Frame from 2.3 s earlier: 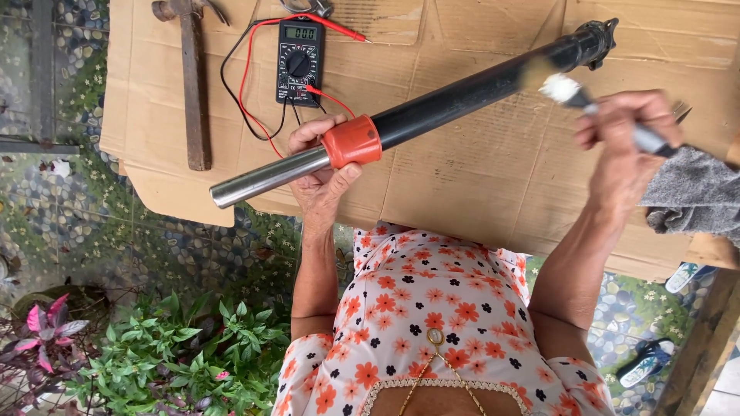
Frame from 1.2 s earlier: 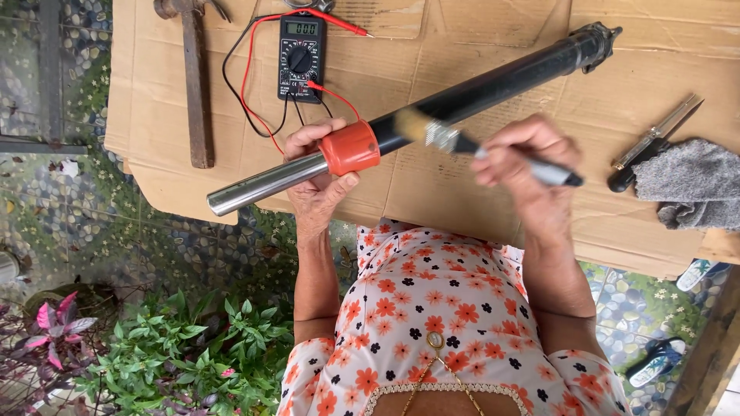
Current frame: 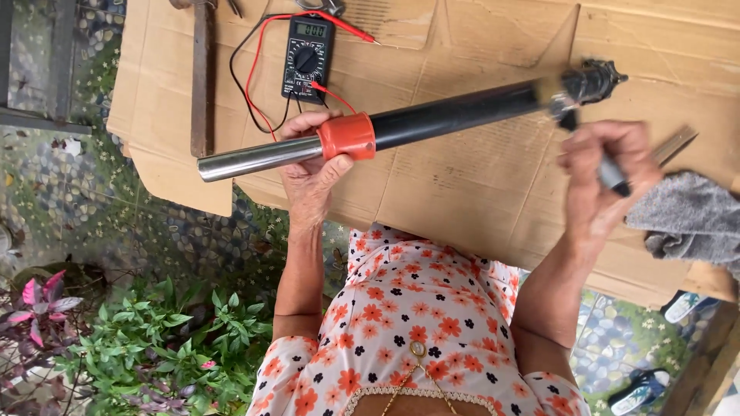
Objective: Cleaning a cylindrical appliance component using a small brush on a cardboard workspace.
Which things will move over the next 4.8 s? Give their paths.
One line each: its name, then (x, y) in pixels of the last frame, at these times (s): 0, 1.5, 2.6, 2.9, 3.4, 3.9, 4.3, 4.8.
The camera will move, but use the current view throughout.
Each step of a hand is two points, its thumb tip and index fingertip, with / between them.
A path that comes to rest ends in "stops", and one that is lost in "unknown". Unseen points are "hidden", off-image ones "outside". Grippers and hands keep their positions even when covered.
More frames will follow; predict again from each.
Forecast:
small paintbrush with gray and black handle: (584, 139) (557, 147) (550, 154) (598, 160) (607, 148) (618, 155) (609, 175) (476, 169)
left hand: (347, 157)/(320, 115) (346, 168)/(317, 121) (347, 180)/(317, 129) (341, 176)/(318, 125) (339, 171)/(314, 123) stops
right hand: (583, 135)/(581, 138) (560, 143)/(559, 144) (553, 145)/(549, 149) (604, 156)/(598, 156) (621, 139)/(617, 147) (634, 149)/(628, 155) (617, 164)/(615, 169) (478, 167)/(481, 162)

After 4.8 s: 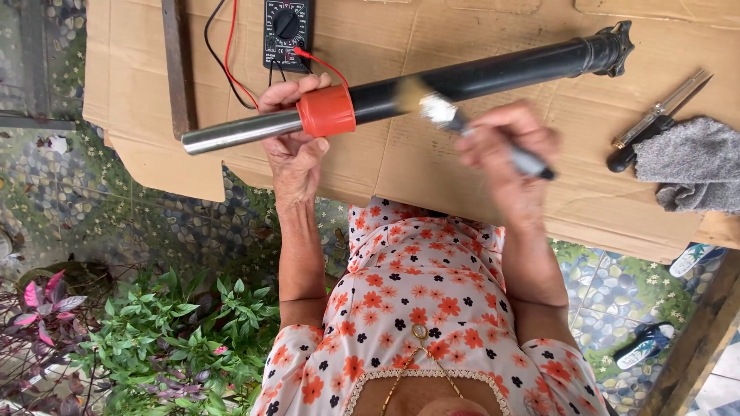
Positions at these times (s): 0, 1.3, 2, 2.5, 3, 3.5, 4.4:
black and chrome pole with orange collar: (405, 95) (389, 101) stops
small paintbrush with gray and black handle: (476, 133) (620, 120) (613, 117) (610, 113) (612, 121) (604, 123) (650, 114)
left hand: (325, 142)/(293, 87) (300, 127)/(280, 98) (307, 141)/(277, 104) (309, 139)/(276, 105) (308, 137)/(274, 103) (304, 129)/(275, 102) (306, 138)/(276, 100)
right hand: (479, 130)/(482, 125) (637, 113)/(630, 119) (627, 117)/(623, 125) (621, 115)/(619, 119) (627, 122)/(622, 126) (621, 118)/(615, 123) (667, 98)/(658, 109)

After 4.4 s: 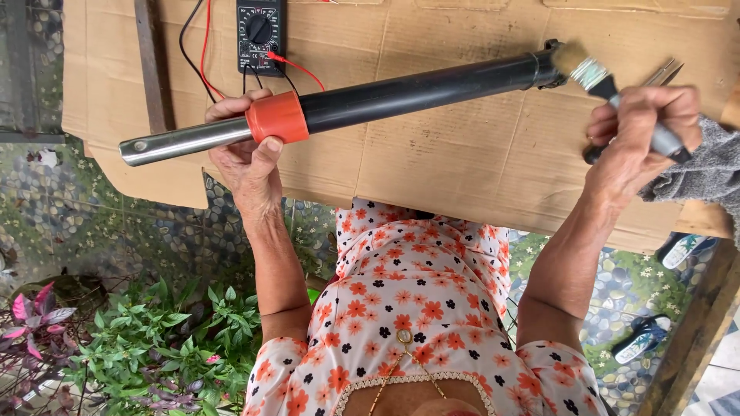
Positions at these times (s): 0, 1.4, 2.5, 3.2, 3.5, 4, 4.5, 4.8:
black and chrome pole with orange collar: (357, 104) (357, 110) (357, 111) (366, 117) (362, 116) (361, 118) (358, 121) (355, 113)
small paintbrush with gray and black handle: (621, 104) (604, 129) (595, 139) (594, 86) (592, 128) (589, 104) (601, 126) (579, 148)
left hand: (275, 141)/(244, 104) (279, 163)/(216, 100) (275, 161)/(224, 108) (286, 174)/(239, 126) (282, 170)/(237, 123) (283, 171)/(240, 126) (280, 169)/(239, 126) (278, 164)/(235, 121)
right hand: (636, 87)/(628, 99) (622, 124)/(617, 129) (610, 134)/(606, 143) (607, 77)/(602, 85) (605, 125)/(602, 134) (605, 103)/(602, 108) (617, 120)/(613, 128) (593, 142)/(588, 149)

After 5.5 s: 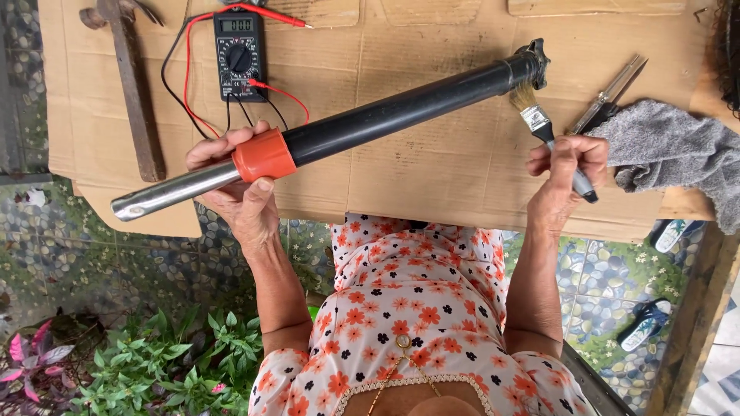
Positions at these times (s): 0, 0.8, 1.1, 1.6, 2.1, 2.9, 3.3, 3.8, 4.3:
black and chrome pole with orange collar: (338, 131) (347, 132) (349, 138) (349, 139) (333, 142) (322, 145) (322, 147) (328, 148) (331, 153)
small paintbrush with gray and black handle: (553, 143) (546, 153) (561, 116) (577, 117) (566, 115) (534, 108) (544, 120) (546, 116) (550, 127)
left hand: (264, 183)/(223, 148) (272, 183)/(223, 151) (275, 200)/(234, 164) (269, 195)/(237, 151) (270, 181)/(244, 144) (272, 195)/(230, 155) (275, 196)/(232, 153) (275, 204)/(242, 157) (284, 210)/(251, 164)
right hand: (568, 140)/(566, 147) (555, 145)/(551, 152) (583, 110)/(578, 114) (598, 115)/(593, 118) (577, 117)/(574, 121) (536, 108)/(534, 117) (540, 118)/(536, 128) (553, 106)/(543, 110) (558, 124)/(556, 130)

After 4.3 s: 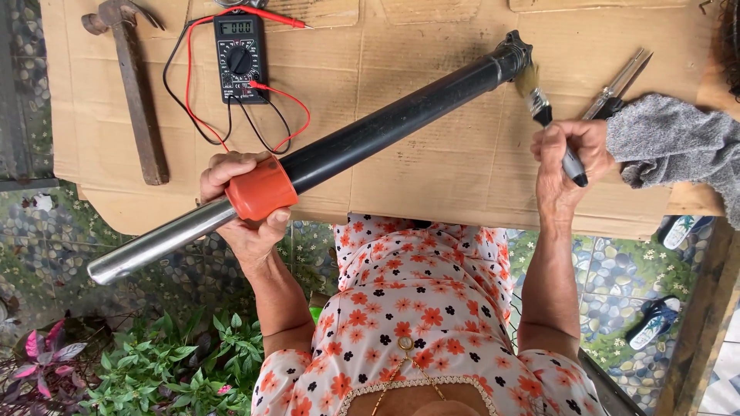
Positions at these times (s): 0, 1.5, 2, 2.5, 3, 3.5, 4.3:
small paintbrush with gray and black handle: (550, 125) (545, 130) (537, 143) (543, 132) (564, 114) (565, 142) (583, 135)
left hand: (283, 212)/(250, 166) (294, 206)/(247, 153) (282, 189)/(243, 152) (280, 199)/(244, 158) (282, 206)/(248, 168) (291, 209)/(249, 174) (276, 206)/(246, 171)
right hand: (558, 122)/(557, 127) (551, 125)/(543, 132) (546, 134)/(542, 144) (558, 129)/(554, 135) (575, 117)/(568, 120) (564, 139)/(555, 148) (593, 132)/(592, 138)

